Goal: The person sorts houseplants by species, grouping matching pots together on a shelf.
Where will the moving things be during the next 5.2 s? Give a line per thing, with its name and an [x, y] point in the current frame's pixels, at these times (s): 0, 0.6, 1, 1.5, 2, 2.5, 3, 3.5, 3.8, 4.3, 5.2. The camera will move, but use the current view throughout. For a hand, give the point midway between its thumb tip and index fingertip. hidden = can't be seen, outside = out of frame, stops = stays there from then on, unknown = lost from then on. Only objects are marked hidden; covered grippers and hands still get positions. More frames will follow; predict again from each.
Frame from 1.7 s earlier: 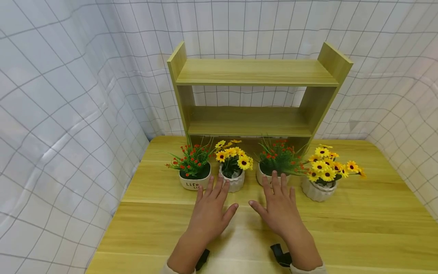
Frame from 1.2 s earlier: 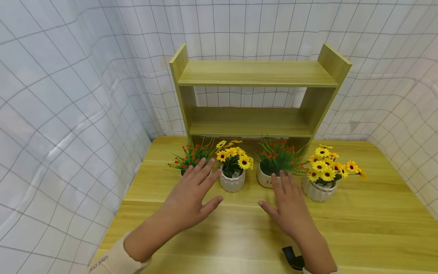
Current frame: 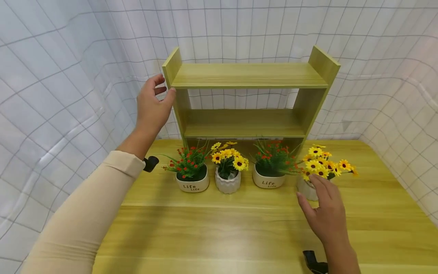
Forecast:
yellow flowers in white ribbed pot with twine: [318, 174] [318, 174] [318, 174] [318, 174] [318, 174] [317, 175] [317, 175] [317, 173] [318, 173] [324, 170] [331, 164]
left hand: [163, 82] [169, 87] [172, 89] [171, 94] stops
right hand: [297, 185] [314, 189] [321, 189] [320, 186] [318, 183] [313, 182] [311, 181] [311, 179] [314, 178] [319, 177] [325, 171]

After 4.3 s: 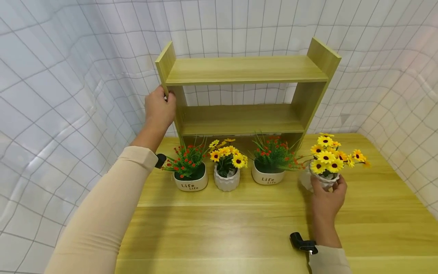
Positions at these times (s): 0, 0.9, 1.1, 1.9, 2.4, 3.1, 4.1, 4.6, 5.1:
yellow flowers in white ribbed pot with twine: [324, 167] [333, 160] [333, 155] [338, 127] [342, 98] [347, 61] [315, 44] [308, 38] [301, 35]
right hand: [318, 173] [325, 167] [326, 162] [330, 136] [333, 109] [339, 73] [308, 54] [300, 49] [293, 45]

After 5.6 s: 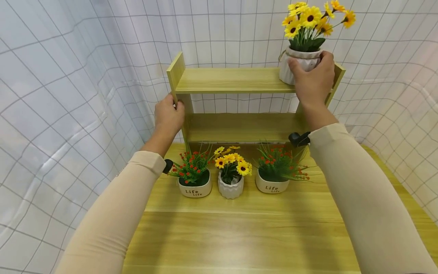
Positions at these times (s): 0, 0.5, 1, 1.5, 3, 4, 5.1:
right hand: [296, 55] [301, 58] [293, 75] [270, 119] [244, 179] [232, 184] [227, 181]

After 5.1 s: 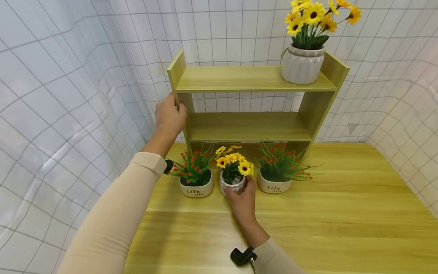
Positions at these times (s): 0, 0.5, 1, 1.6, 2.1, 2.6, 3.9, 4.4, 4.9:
yellow flowers in white ribbed pot: [233, 174] [233, 174] [234, 173] [234, 171] [234, 171] [235, 171] [240, 162] [241, 150] [242, 134]
right hand: [229, 181] [228, 180] [230, 178] [229, 179] [228, 177] [229, 177] [236, 170] [238, 158] [240, 143]

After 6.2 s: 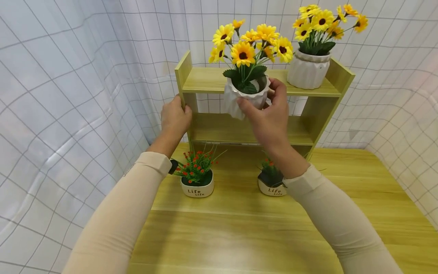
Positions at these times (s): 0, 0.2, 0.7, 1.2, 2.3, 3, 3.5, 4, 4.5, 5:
yellow flowers in white ribbed pot: [247, 77] [245, 74] [238, 64] [230, 56] [221, 45] stops
right hand: [244, 90] [242, 86] [235, 76] [227, 68] [215, 58] [227, 73] [243, 113] [262, 141] [268, 167] [270, 182]

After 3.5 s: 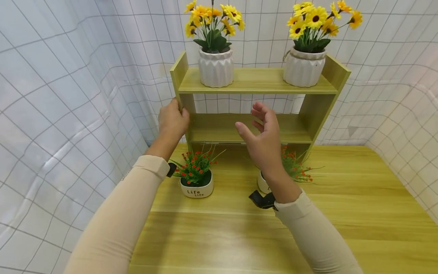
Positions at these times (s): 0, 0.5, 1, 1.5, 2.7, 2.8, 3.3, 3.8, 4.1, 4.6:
red-flowered grass in oval Life pot: [284, 167] [284, 167] [284, 167] [284, 167] [277, 170] [277, 170] [277, 168] [275, 165] stops
right hand: [239, 113] [259, 141] [265, 166] [268, 181] [274, 185] [274, 184] [273, 178] [269, 171] [267, 168] [267, 168]

